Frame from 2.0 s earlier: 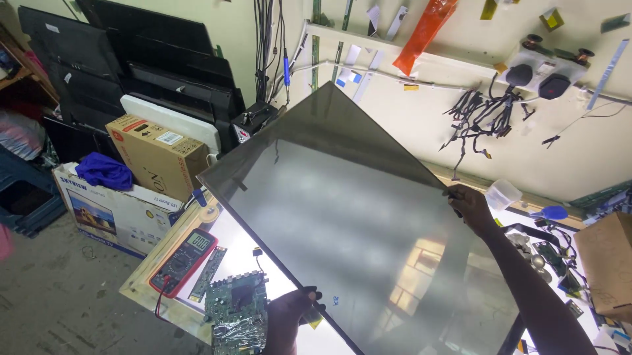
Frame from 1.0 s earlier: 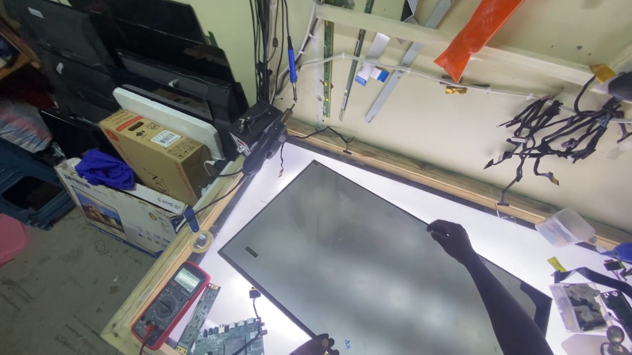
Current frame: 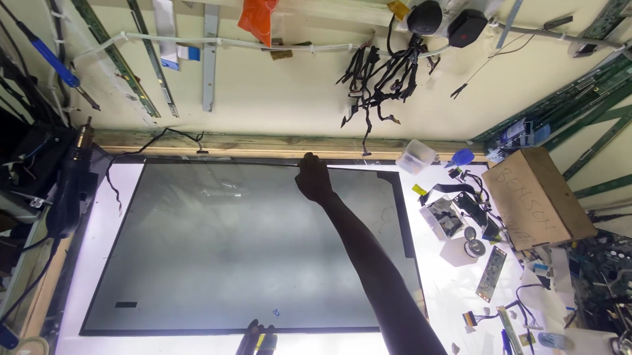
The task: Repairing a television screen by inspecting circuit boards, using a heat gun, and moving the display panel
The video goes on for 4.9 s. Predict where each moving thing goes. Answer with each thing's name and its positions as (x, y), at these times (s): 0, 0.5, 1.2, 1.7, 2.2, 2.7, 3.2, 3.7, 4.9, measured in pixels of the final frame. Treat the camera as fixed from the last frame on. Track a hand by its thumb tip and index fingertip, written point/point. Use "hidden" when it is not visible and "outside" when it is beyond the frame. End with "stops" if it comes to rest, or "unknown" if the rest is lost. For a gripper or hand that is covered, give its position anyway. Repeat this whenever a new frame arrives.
large dark LCD display panel: (265, 240) (261, 246) (281, 236) (291, 229) stops
left hand: (257, 326)/(260, 325) (259, 337)/(261, 325) (267, 345)/(276, 330) outside/(286, 338) outside/(293, 336) outside/(289, 332) outside/(288, 335) (285, 354)/(294, 337) outside/(297, 338)
right hand: (303, 175)/(303, 170) (303, 184)/(300, 169) (346, 328)/(344, 307) outside outside outside outside outside outside

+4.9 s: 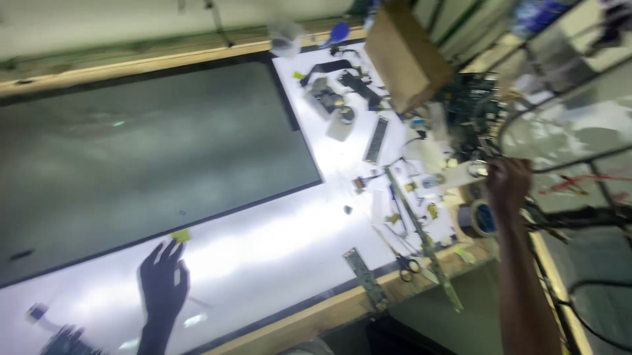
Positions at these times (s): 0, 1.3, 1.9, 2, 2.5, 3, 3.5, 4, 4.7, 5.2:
left hand: (179, 263)/(184, 244) (159, 237)/(159, 238) (159, 237)/(158, 238) (160, 238)/(158, 240) (157, 240)/(155, 241) (154, 239)/(152, 241) (150, 238)/(148, 239) stops
right hand: (492, 169)/(486, 165) (165, 238)/(162, 241) (167, 239)/(163, 242) (171, 244)/(168, 247) (165, 240)/(164, 241) (163, 239)/(160, 241) (165, 242)/(161, 244) (159, 242)/(154, 244) stops

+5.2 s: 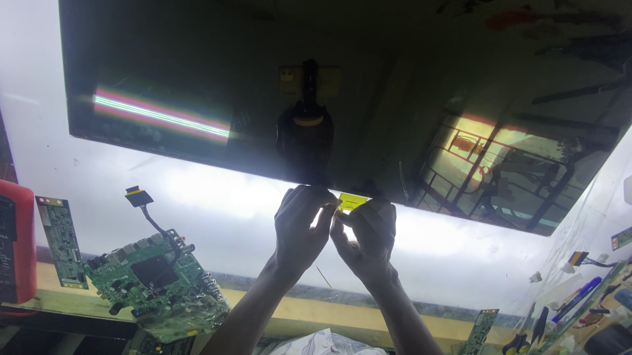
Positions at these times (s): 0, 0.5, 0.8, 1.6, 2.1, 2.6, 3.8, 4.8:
right hand: (341, 213)/(337, 219) (344, 208)/(342, 213) (344, 208)/(340, 212) (350, 211)/(347, 215) (341, 210)/(337, 215) (349, 208)/(344, 214) (355, 213)/(350, 216) (360, 208)/(355, 213)

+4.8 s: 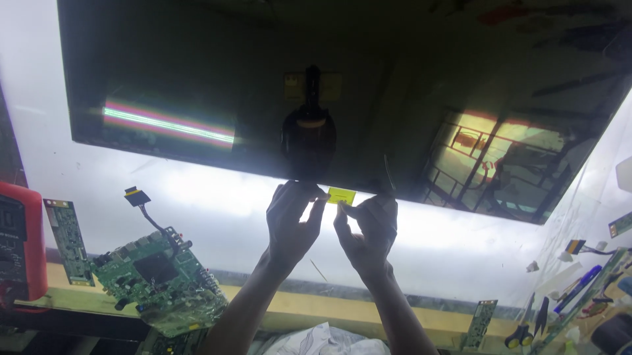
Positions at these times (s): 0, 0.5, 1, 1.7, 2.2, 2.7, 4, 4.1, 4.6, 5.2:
left hand: (321, 193)/(325, 201) (334, 195)/(325, 198) (341, 198)/(327, 195) stops

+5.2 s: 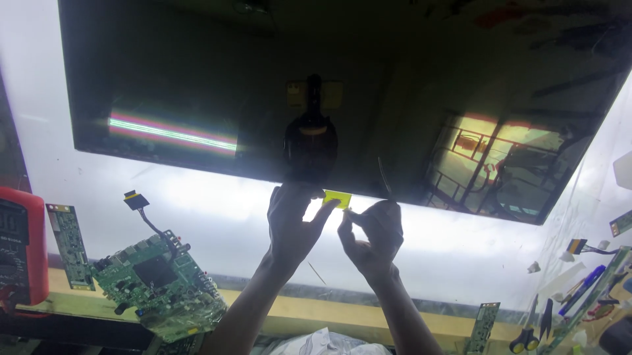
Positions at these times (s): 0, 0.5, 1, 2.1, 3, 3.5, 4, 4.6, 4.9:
large dark LCD display panel: (344, 79) (344, 79) (344, 79) (344, 79) (439, 121) (456, 133) (403, 92) (399, 93) (403, 86)
thin stick tool: (382, 176) (384, 177) (385, 172) (389, 189) hidden hidden hidden hidden hidden
left hand: (338, 200)/(323, 196) (338, 199)/(322, 197) (339, 195)/(323, 193) (322, 197)/(319, 200) (313, 226)/(318, 218) (322, 220)/(324, 217) (316, 211)/(321, 207) (320, 204)/(328, 198) (321, 194)/(328, 184)
right hand: (351, 212)/(345, 217) (352, 216)/(346, 219) (349, 212)/(342, 217) (337, 216)/(332, 225) outside/(611, 350) (448, 283)/(464, 243) (424, 235)/(441, 202) (449, 240)/(455, 204) (439, 217)/(432, 222)

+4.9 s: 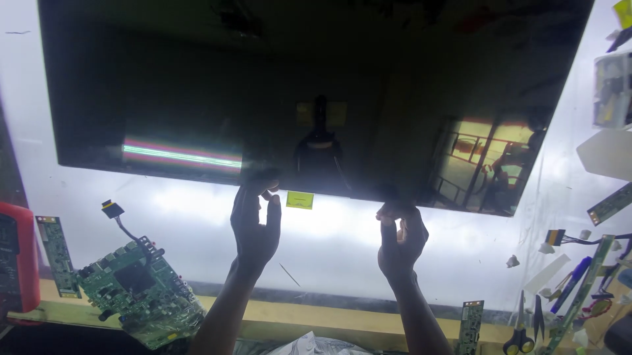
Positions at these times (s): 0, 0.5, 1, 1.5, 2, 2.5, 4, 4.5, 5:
large dark LCD display panel: (308, 84) (298, 85) (284, 83) (285, 83) (291, 78) (300, 84) (318, 72) (319, 65) (325, 85)
right hand: (386, 211)/(381, 216) (350, 165)/(341, 167) (342, 151)/(327, 156) (330, 153)/(329, 155) (337, 151)/(346, 165) (379, 234)/(376, 239) (524, 233)/(528, 221) (540, 223)/(538, 235) (534, 232)/(551, 251)

